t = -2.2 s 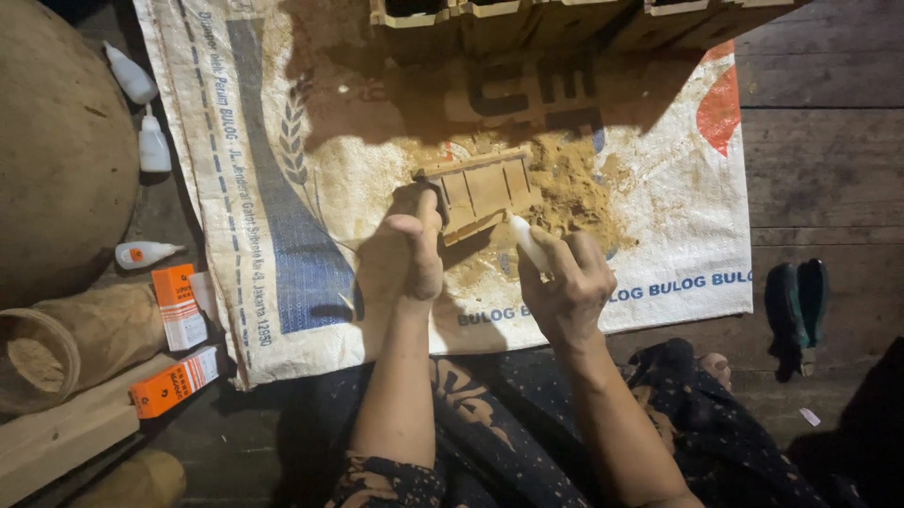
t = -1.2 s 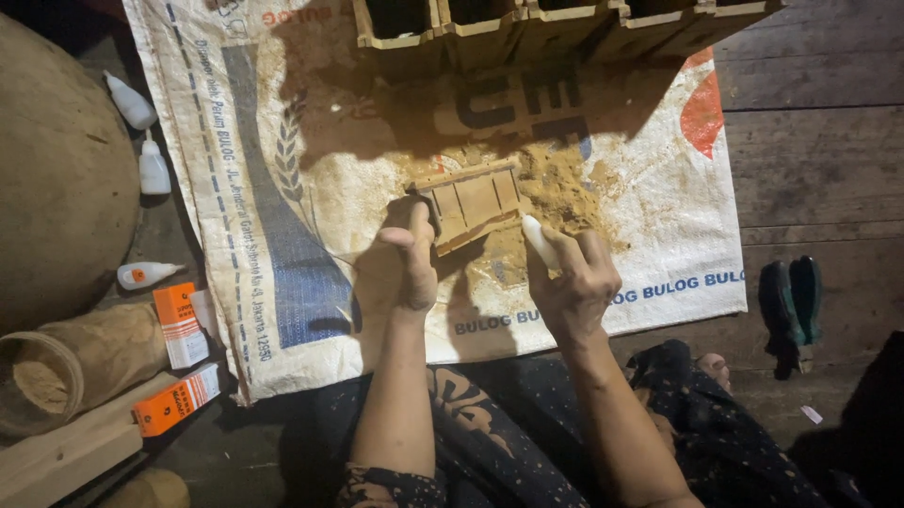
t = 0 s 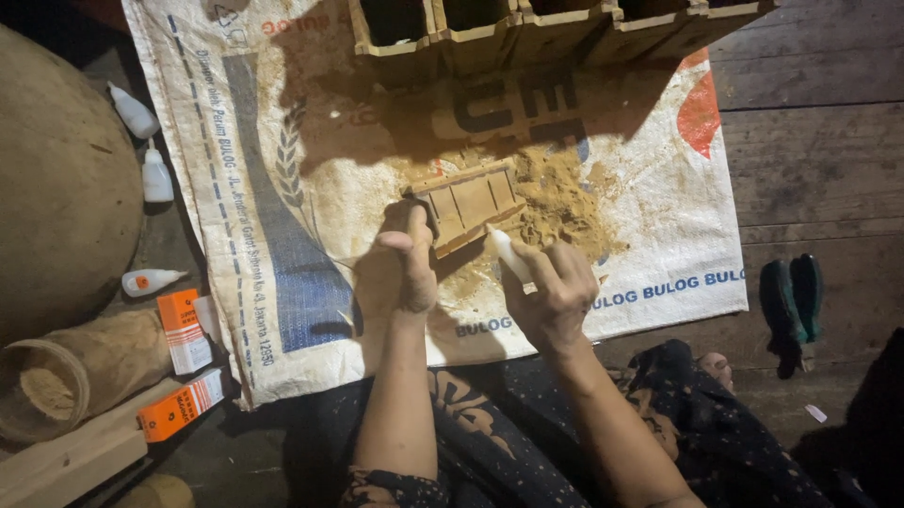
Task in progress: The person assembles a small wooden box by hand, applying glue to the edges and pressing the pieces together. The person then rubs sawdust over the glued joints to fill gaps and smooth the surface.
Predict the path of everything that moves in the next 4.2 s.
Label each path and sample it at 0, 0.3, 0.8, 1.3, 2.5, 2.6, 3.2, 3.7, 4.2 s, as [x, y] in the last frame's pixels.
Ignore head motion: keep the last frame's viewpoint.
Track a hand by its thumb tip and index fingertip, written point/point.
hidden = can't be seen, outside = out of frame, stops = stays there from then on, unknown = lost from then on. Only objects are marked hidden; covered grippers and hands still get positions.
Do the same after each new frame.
small wooden box: [468, 205] [468, 205] [450, 196] [453, 206] [495, 252] [491, 251] [427, 211] [473, 213] [478, 218]
white glue bottle: [511, 257] [525, 250] [685, 214] [667, 230] [675, 230] stops
left hand: [402, 243]/[436, 243] [404, 245]/[434, 242] [461, 257]/[446, 255] [419, 231]/[420, 234] [409, 256]/[483, 216] [414, 234]/[494, 211] [448, 245]/[424, 226] [481, 246]/[501, 237] [453, 226]/[434, 173]
right hand: [509, 258]/[514, 253] [523, 252]/[530, 245] [677, 216]/[694, 214] [669, 241]/[686, 223] [558, 229]/[545, 261] [561, 224]/[543, 258] [554, 245]/[555, 235] [536, 251]/[543, 257] [527, 251]/[525, 243]

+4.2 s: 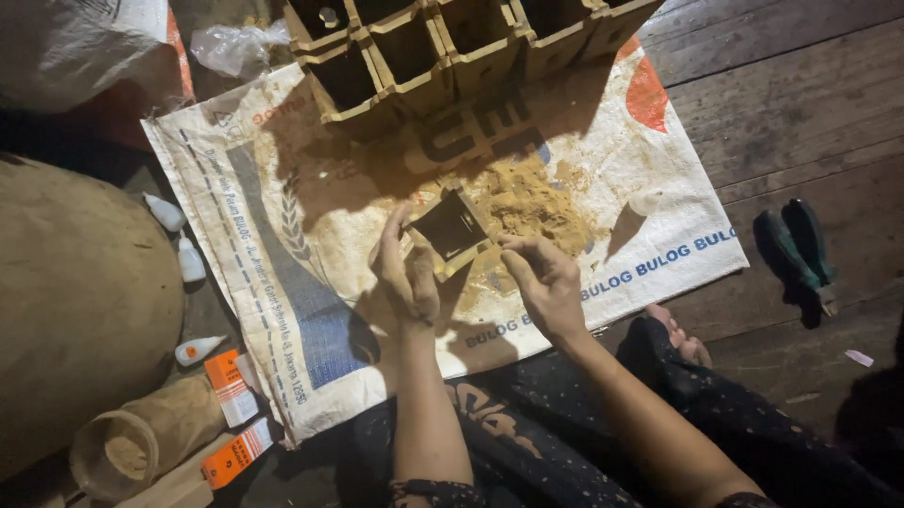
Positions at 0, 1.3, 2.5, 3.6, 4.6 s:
small wooden box: [448, 234] [478, 263] [481, 254] [489, 257] [468, 242]
left hand: [423, 244]/[404, 205] [488, 311]/[446, 216] [495, 295]/[446, 219] [486, 283]/[455, 219] [490, 283]/[423, 212]
right hand: [502, 254]/[499, 247] [504, 236]/[509, 221] [539, 236]/[547, 243] [467, 228]/[469, 213] [554, 241]/[560, 241]

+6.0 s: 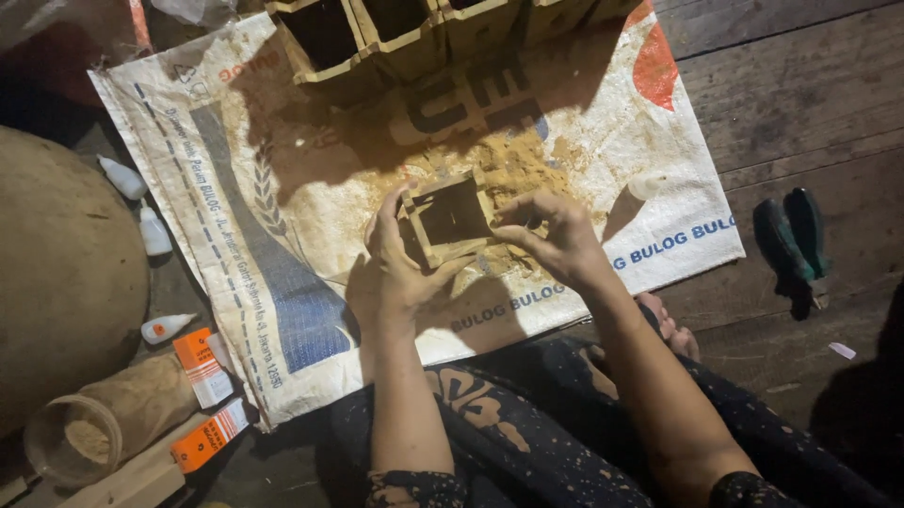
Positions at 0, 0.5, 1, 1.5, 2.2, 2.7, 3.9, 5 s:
small wooden box: [451, 220] [460, 220] [474, 219] [474, 217] [469, 220] [474, 223] [470, 242] [462, 224]
left hand: [473, 267]/[401, 182] [478, 265]/[407, 191] [498, 249]/[424, 188] [480, 245]/[420, 193] [478, 266]/[421, 194] [488, 260]/[428, 195] [476, 256]/[439, 197] [488, 268]/[415, 191]
right hand: [494, 234]/[500, 217] [547, 225]/[550, 228] [492, 256]/[493, 259] [469, 271]/[462, 272] [480, 277]/[449, 275] [483, 264]/[466, 273] [469, 210]/[460, 210] [654, 216]/[677, 173]

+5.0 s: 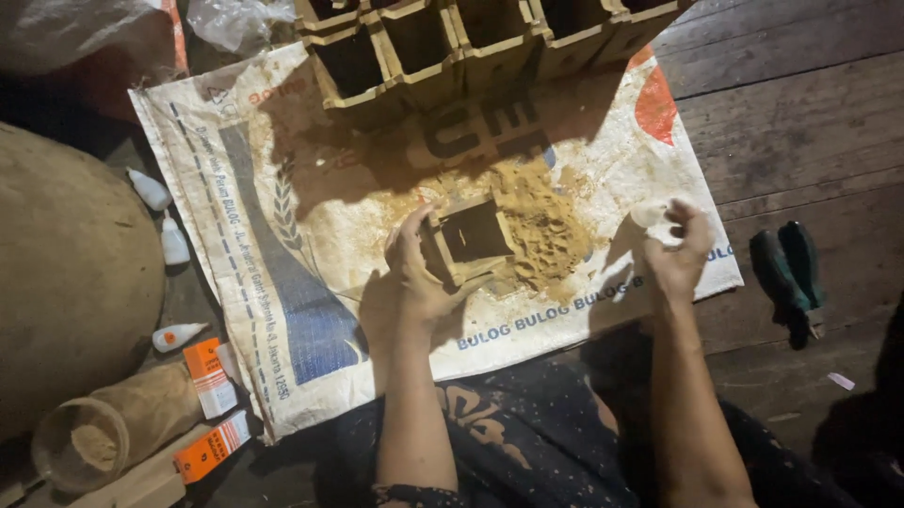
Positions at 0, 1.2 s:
white glue bottle: [651, 214] [534, 219]
right hand: [653, 241]/[674, 201] [534, 222]/[541, 199]

